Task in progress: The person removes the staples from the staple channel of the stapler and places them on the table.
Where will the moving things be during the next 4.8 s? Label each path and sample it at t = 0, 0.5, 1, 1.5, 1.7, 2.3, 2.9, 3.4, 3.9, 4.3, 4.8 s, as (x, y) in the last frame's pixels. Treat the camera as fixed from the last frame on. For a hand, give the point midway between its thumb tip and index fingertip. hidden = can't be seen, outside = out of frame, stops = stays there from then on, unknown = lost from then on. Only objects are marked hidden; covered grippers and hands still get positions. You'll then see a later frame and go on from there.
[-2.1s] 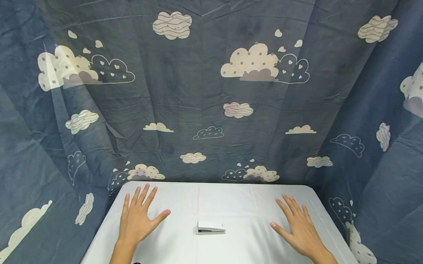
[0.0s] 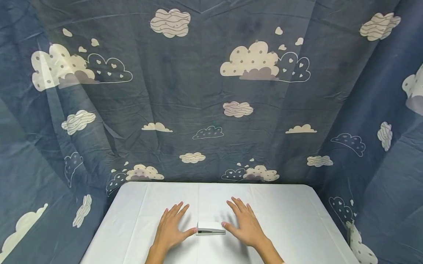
white stapler: (211, 229) (211, 229) (209, 226) (207, 226) (204, 225) (207, 226) (216, 227) (221, 228) stops
left hand: (199, 215) (205, 222) (208, 225) (208, 225) (207, 225) (208, 226) stops
right hand: (231, 210) (219, 218) (213, 222) (206, 223) (203, 222) (210, 217) (230, 213) (248, 216) (253, 220) stops

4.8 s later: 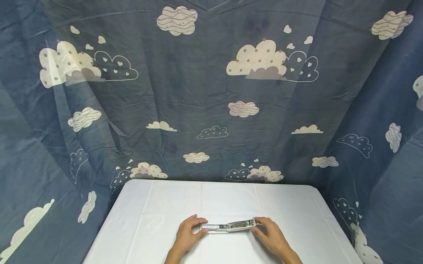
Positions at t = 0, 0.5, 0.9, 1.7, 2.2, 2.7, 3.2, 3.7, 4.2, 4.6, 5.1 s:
white stapler: (226, 227) (226, 227) (226, 227) (220, 227) (218, 227) (218, 228) (217, 229) (218, 229) (223, 229) stops
silver strip of staples: (215, 227) (215, 227) (215, 227) (215, 227) (215, 225) (214, 225) (214, 226) (216, 226) (227, 223) (238, 221) (252, 219)
right hand: (258, 222) (257, 221) (247, 217) (226, 227) (224, 227) (223, 225) (223, 226) (226, 225) (236, 223) (247, 220) (262, 218)

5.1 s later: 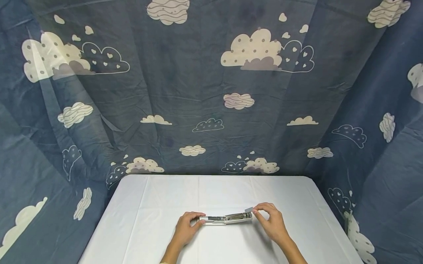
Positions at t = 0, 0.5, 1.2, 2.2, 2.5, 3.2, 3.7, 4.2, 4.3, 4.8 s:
silver strip of staples: (249, 210) (261, 214) (265, 221) stops
right hand: (258, 209) (270, 212) (274, 219) (275, 220) (275, 222) (276, 221) (276, 215) (262, 206) (259, 205) (239, 205)

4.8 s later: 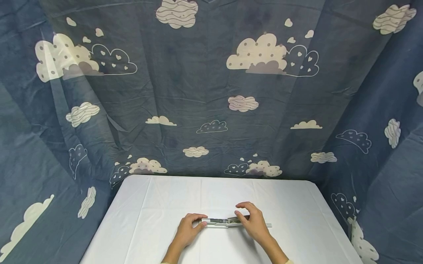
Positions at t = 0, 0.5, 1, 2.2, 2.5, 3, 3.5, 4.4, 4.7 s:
silver strip of staples: (206, 220) (206, 220) (206, 220) (206, 219) (206, 219) (207, 219) (212, 218) (238, 207) (251, 206)
right hand: (241, 208) (229, 212) (223, 218) (215, 219) (215, 219) (216, 219) (222, 217) (248, 207) (261, 206)

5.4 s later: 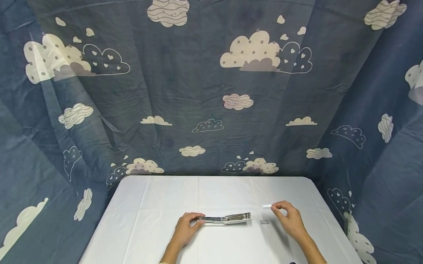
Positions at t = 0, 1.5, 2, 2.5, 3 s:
silver strip of staples: (266, 206) (276, 219) stops
right hand: (276, 205) (285, 219) stops

